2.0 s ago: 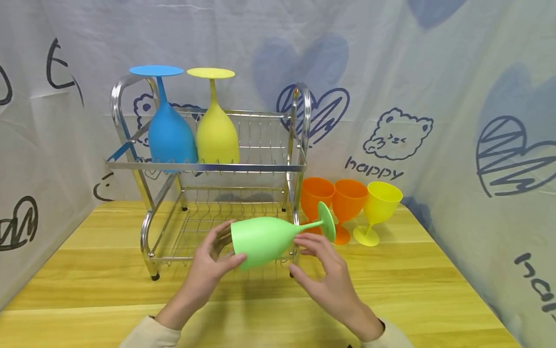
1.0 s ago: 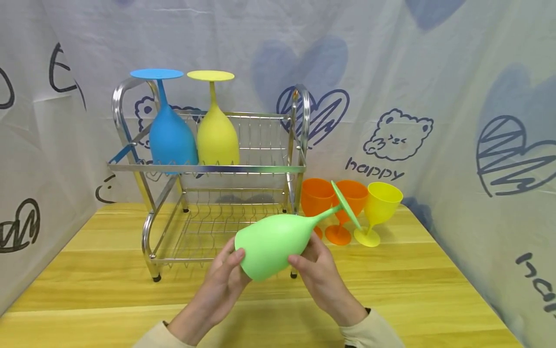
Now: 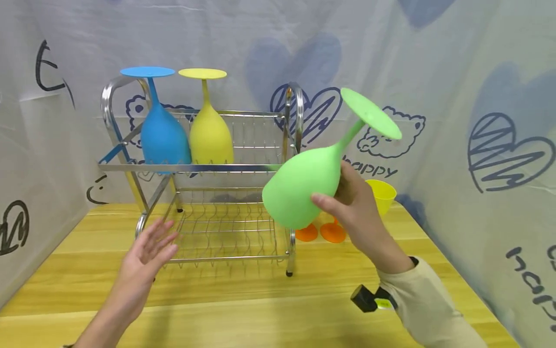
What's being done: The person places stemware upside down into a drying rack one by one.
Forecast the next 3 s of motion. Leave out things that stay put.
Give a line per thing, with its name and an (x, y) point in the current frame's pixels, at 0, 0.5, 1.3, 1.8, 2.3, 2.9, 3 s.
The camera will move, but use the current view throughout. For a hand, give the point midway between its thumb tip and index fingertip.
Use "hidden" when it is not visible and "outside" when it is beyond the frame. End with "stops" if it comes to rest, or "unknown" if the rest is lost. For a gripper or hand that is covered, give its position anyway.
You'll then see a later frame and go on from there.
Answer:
green plastic goblet: (313, 176) (299, 131) (266, 111) (252, 111) (252, 119) (253, 126) (252, 129)
left hand: (174, 227) (113, 167) (127, 142) stops
right hand: (311, 176) (299, 134) (265, 111) (254, 112) (252, 122) (252, 130) (253, 128)

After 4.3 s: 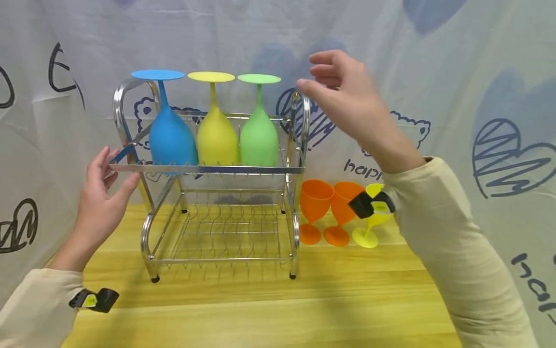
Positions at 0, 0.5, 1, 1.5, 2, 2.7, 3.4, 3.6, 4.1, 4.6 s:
yellow plastic goblet: (376, 215) (376, 215) (376, 215) (376, 215) (378, 207) (380, 204) (322, 225) (307, 236) (282, 256) (275, 261)
left hand: (129, 161) (139, 199) (164, 221) (184, 230) (189, 236) (196, 238) (216, 238) (228, 240) (252, 246) (265, 251)
right hand: (301, 79) (362, 119) (378, 166) (384, 194) (383, 200) (379, 195) (320, 217) (304, 229) (279, 250) (272, 257)

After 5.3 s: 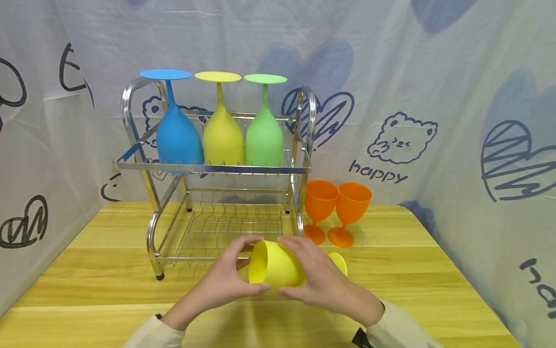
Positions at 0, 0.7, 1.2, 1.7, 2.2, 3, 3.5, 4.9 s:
yellow plastic goblet: (281, 267) (272, 230) (286, 236) (287, 239) (285, 237) (257, 233) (232, 226) (190, 221)
left hand: (266, 256) (243, 233) (256, 232) (255, 235) (207, 224) (157, 219) stops
right hand: (276, 260) (301, 238) (289, 231) (288, 231) (285, 228) (256, 226) (233, 220) (193, 216)

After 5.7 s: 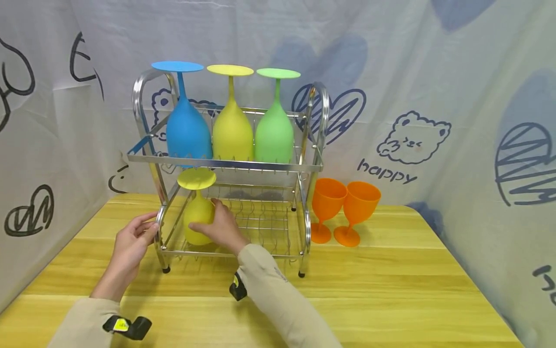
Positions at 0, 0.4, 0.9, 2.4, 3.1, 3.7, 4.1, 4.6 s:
orange plastic goblet: (359, 206) (359, 206) (359, 206) (361, 205) (365, 209) (342, 222) (319, 238) (293, 255)
left hand: (163, 214) (163, 215) (163, 217) (197, 237) (212, 243) (226, 238) (241, 238) (257, 244)
right hand: (204, 209) (213, 209) (235, 217) (362, 199) (363, 202) (339, 215) (313, 230) (287, 250)

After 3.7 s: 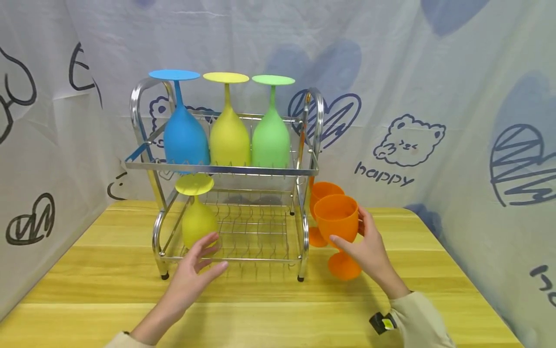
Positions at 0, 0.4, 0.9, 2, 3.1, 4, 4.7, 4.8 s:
orange plastic goblet: (338, 224) (315, 241) (290, 258) (279, 264) (278, 247) (264, 239) (243, 225) (242, 225)
left hand: (224, 242) (239, 243) (255, 248) (261, 254) (253, 243) (186, 226) (162, 217) (163, 217)
right hand: (336, 218) (311, 233) (285, 253) (280, 259) (285, 236) (266, 228) (243, 218) (242, 218)

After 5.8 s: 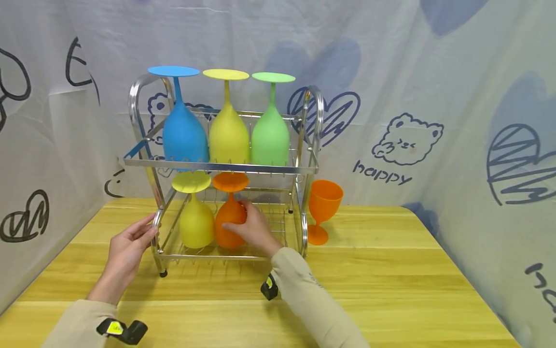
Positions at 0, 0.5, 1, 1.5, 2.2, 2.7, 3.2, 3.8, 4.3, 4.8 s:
orange plastic goblet: (324, 204) (324, 204) (324, 204) (324, 204) (324, 204) (326, 204) (326, 204) (338, 201) (333, 213) (311, 236)
left hand: (163, 214) (162, 215) (162, 216) (158, 219) (190, 231) (208, 242) (213, 244) (216, 244) (220, 244) (237, 245)
right hand: (231, 209) (238, 207) (250, 213) (301, 206) (332, 196) (324, 201) (323, 203) (334, 199) (330, 212) (305, 232)

